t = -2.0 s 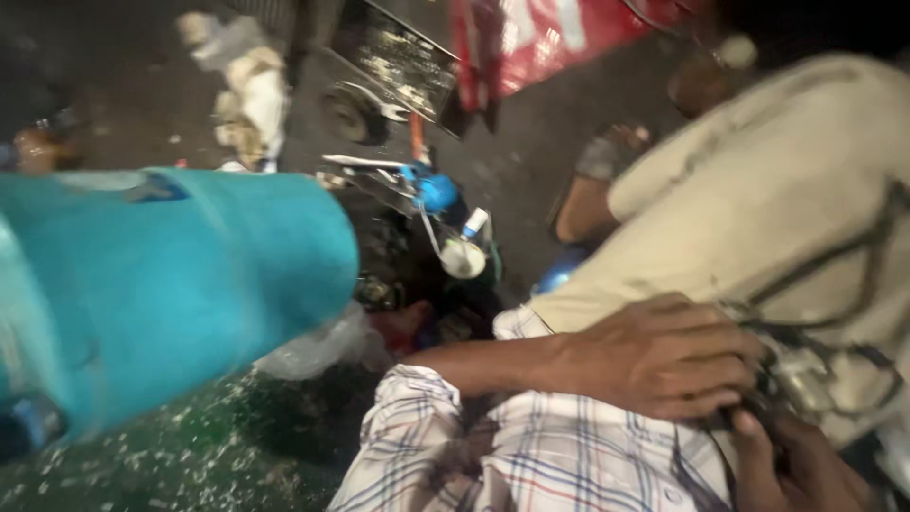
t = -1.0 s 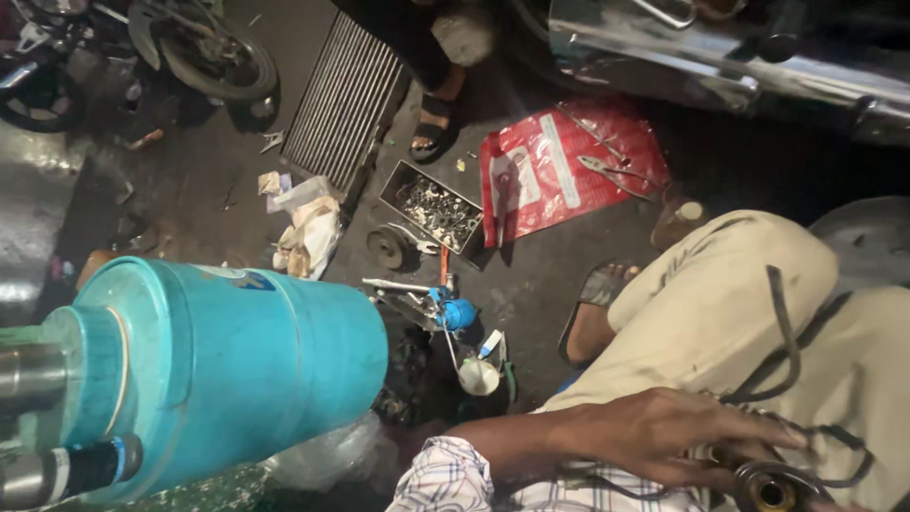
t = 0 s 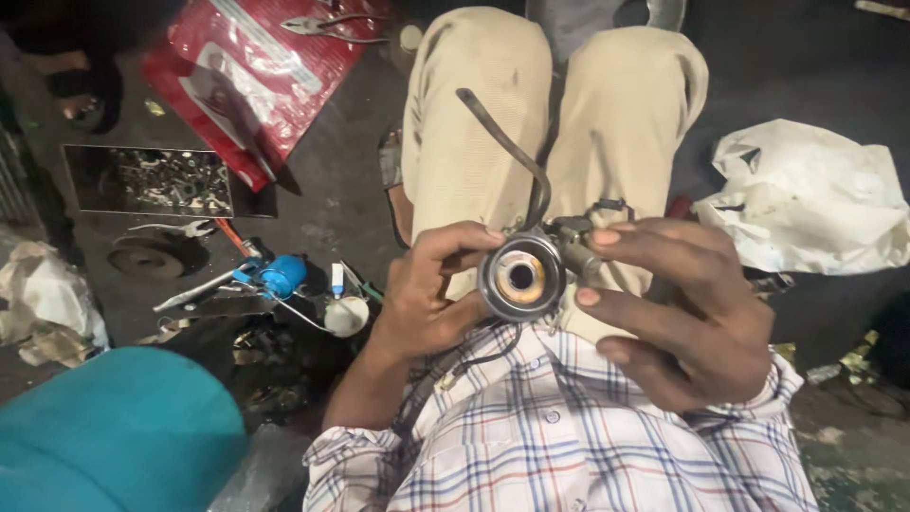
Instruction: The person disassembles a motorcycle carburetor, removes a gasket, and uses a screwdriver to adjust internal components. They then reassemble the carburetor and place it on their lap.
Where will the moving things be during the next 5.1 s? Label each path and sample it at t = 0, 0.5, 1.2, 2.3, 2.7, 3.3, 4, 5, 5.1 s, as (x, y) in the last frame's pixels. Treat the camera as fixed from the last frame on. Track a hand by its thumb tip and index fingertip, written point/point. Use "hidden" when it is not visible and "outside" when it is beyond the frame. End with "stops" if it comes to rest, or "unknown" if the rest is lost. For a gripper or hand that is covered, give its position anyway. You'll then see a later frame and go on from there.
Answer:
metal carburetor body with hoses: (552, 256) (552, 256) (531, 250) (525, 248) (527, 248) (537, 248) (556, 245) (574, 256) (564, 255)
round black rubber diaphragm with slide: (520, 276) (551, 283) (651, 323) (581, 313) (576, 313) (582, 310) (561, 290) (560, 297) (552, 293)
left hand: (503, 292)/(482, 233) (542, 305)/(530, 238) (526, 273)/(514, 194) (503, 254)/(467, 184) (508, 261)/(476, 190) (518, 269)/(504, 204) (523, 309)/(529, 262) (534, 331)/(545, 260) (530, 330)/(542, 270)
right hand: (592, 335)/(595, 290) (585, 340)/(572, 282) (667, 389)/(652, 321) (589, 376)/(590, 308) (573, 368)/(577, 307) (569, 375)/(587, 309) (557, 389)/(577, 299) (553, 358)/(556, 294) (550, 364)/(556, 296)

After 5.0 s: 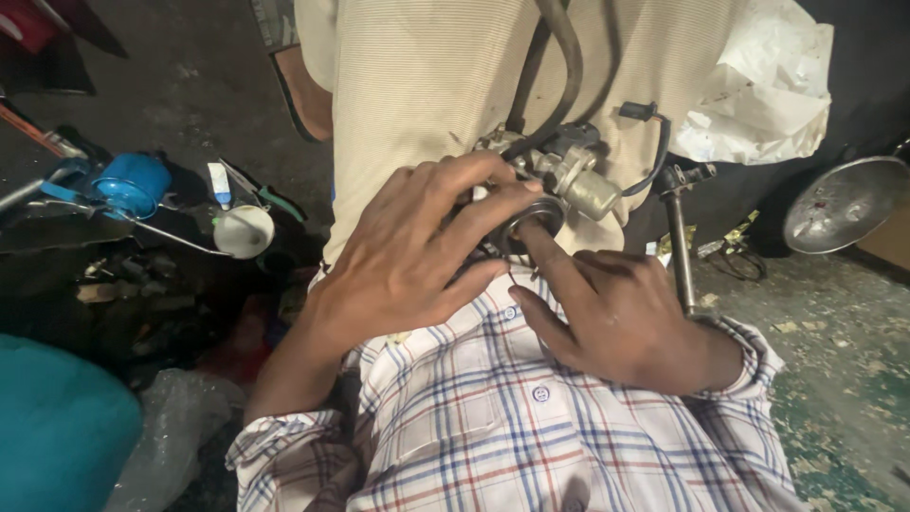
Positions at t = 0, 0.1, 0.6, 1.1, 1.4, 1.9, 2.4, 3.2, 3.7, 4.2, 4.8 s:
metal carburetor body with hoses: (557, 178) (546, 177) (517, 180) (453, 150) (452, 142) (459, 146) (462, 147) (467, 149) (469, 150) (497, 160) (524, 180)
round black rubber diaphragm with slide: (533, 225) (523, 219) (507, 227) (434, 193) (434, 191) (442, 193) (444, 194) (450, 196) (451, 196) (481, 204) (504, 225)
left hand: (502, 265)/(525, 186) (498, 267)/(520, 199) (441, 231)/(480, 208) (377, 167)/(387, 145) (386, 162)/(394, 140) (394, 160)/(403, 140) (399, 161)/(406, 141) (406, 161)/(411, 142) (408, 160)/(415, 141) (442, 180)/(443, 160) (475, 215)/(485, 180)
right hand: (518, 291)/(525, 218) (514, 296)/(523, 219) (482, 295)/(496, 217) (451, 250)/(434, 194) (443, 238)/(433, 192) (443, 240)/(438, 198) (436, 240)/(439, 197) (435, 240)/(444, 202) (438, 241)/(443, 197) (475, 256)/(462, 221) (546, 245)/(538, 224)

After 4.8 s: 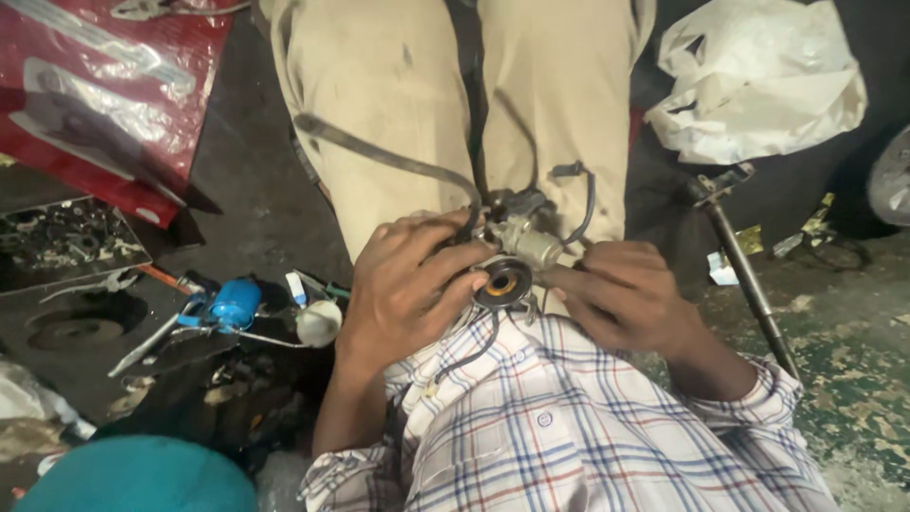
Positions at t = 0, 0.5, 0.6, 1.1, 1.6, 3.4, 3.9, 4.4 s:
left hand: (481, 277)/(480, 246) (448, 261)/(455, 240) (382, 231)/(392, 218) (343, 161)/(325, 139) (361, 146)/(326, 99) (364, 146)/(335, 113) stops
right hand: (563, 287)/(545, 271) (585, 268)/(570, 259) (601, 255)/(587, 248) (637, 99)/(650, 86) (569, 128)/(580, 115) unknown

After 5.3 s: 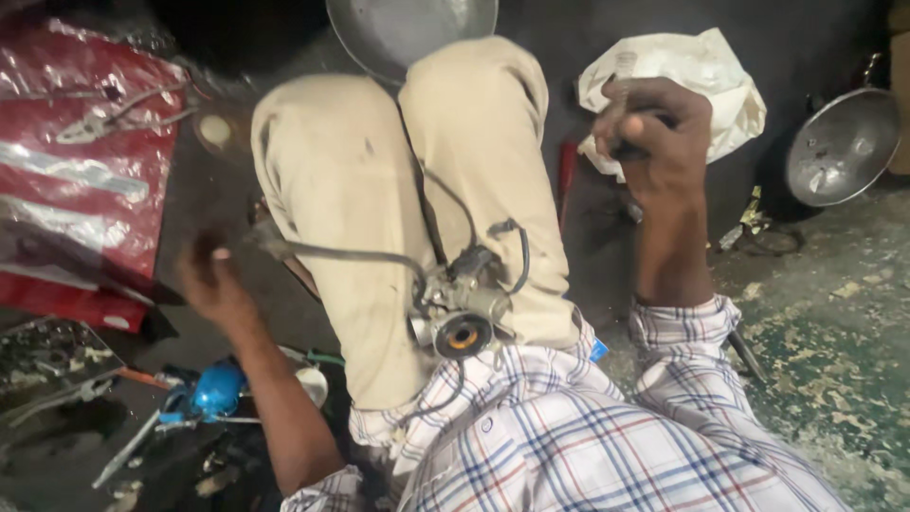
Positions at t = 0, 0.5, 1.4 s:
metal carburetor body with hoses: (462, 303) (462, 303) (473, 287)
round black rubber diaphragm with slide: (462, 336) (462, 336) (476, 320)
black carburetor cap with spring: (643, 125) (621, 280) (549, 331)
left hand: (221, 238)/(194, 221) (316, 342)/(287, 324) (490, 374)/(485, 351)
right hand: (629, 120)/(613, 95) (607, 298)/(592, 268) (517, 356)/(510, 332)

